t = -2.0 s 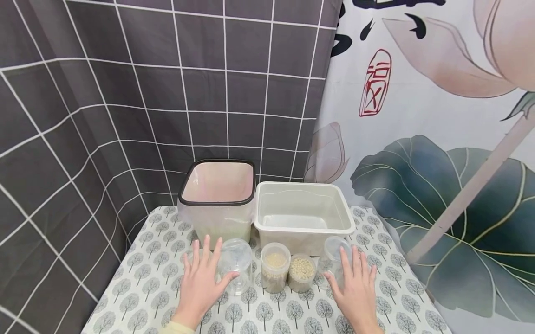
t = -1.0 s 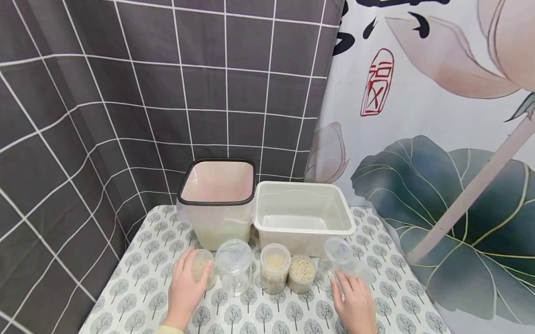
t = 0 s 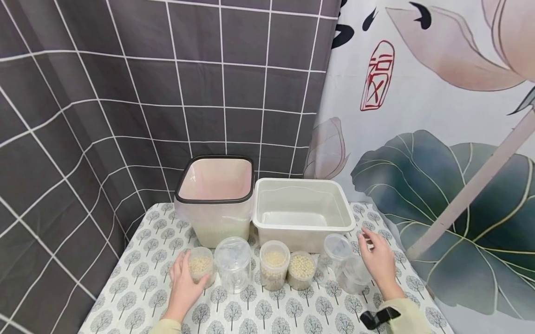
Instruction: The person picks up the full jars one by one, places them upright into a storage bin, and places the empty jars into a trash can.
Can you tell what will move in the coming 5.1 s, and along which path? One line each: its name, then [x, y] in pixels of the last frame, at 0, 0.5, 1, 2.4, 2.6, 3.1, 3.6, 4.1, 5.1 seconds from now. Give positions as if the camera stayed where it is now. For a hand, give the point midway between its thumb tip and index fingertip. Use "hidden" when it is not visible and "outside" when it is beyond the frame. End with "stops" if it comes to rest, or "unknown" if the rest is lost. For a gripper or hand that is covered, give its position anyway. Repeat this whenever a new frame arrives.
short clear jar of grains: [201, 266] [201, 266] [202, 265] [190, 247] [193, 243] [213, 230] [246, 218] [267, 206] [281, 200]
left hand: [200, 264] [203, 265] [204, 265] [195, 249] [198, 244] [221, 232] [253, 219] [274, 206] [286, 199]
right hand: [366, 234] [356, 220] stops

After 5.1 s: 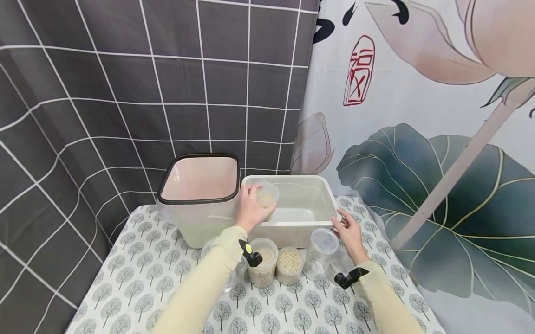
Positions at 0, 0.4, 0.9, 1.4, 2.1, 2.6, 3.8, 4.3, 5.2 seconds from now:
short clear jar of grains: [267, 198] [268, 205] [266, 209] hidden hidden hidden [263, 220] stops
left hand: [272, 196] [273, 204] [269, 209] [269, 208] [272, 210] [273, 216] [276, 249] [277, 258] [275, 258]

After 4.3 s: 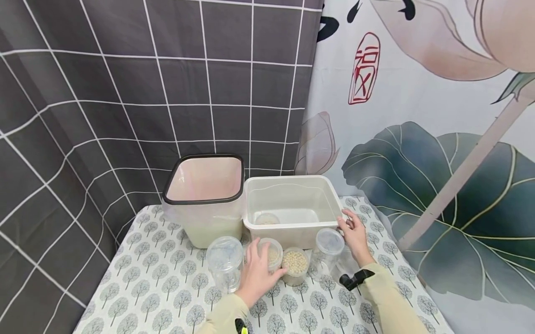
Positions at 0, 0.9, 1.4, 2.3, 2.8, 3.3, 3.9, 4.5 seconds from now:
tall clear jar of grains: [270, 259] [270, 260] [271, 259] [272, 254] [275, 250] [278, 237] [281, 216] [286, 199]
left hand: [282, 258] [280, 258] [280, 257] [281, 251] [282, 243] [285, 226] [292, 203] [294, 186]

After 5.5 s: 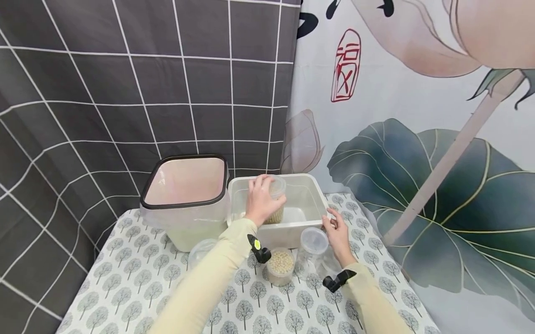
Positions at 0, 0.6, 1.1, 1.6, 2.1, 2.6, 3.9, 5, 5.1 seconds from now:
tall clear jar of grains: [275, 200] [282, 205] [287, 209] [276, 212] stops
left hand: [282, 188] [288, 197] [294, 205] [291, 213] [284, 211] [287, 208] [284, 247] [289, 266] [290, 266]

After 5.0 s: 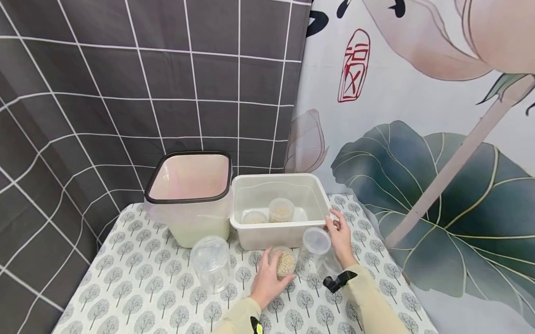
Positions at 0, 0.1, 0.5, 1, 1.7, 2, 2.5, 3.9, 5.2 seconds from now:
short clear jar of beans: [283, 264] [283, 264] [283, 263] [284, 262] [283, 254] [285, 247] [292, 233] [309, 201] [316, 206]
left hand: [292, 265] [292, 266] [292, 266] [292, 264] [291, 257] [294, 250] [302, 235] [316, 203] [323, 207]

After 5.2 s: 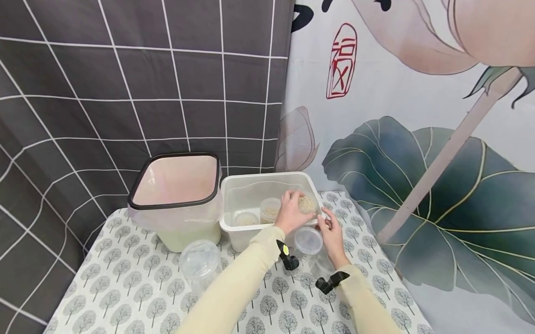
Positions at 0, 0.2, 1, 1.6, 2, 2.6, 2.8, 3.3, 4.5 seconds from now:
short clear jar of beans: [307, 205] [306, 207] [295, 212] [291, 215] stops
left hand: [314, 206] [312, 209] [303, 209] [291, 210] [280, 211] [267, 213] [259, 212] [236, 212] [155, 202]
right hand: [325, 212] [325, 212] [325, 213] [324, 213] [324, 212] [325, 212] [326, 213] [333, 224] [337, 257]

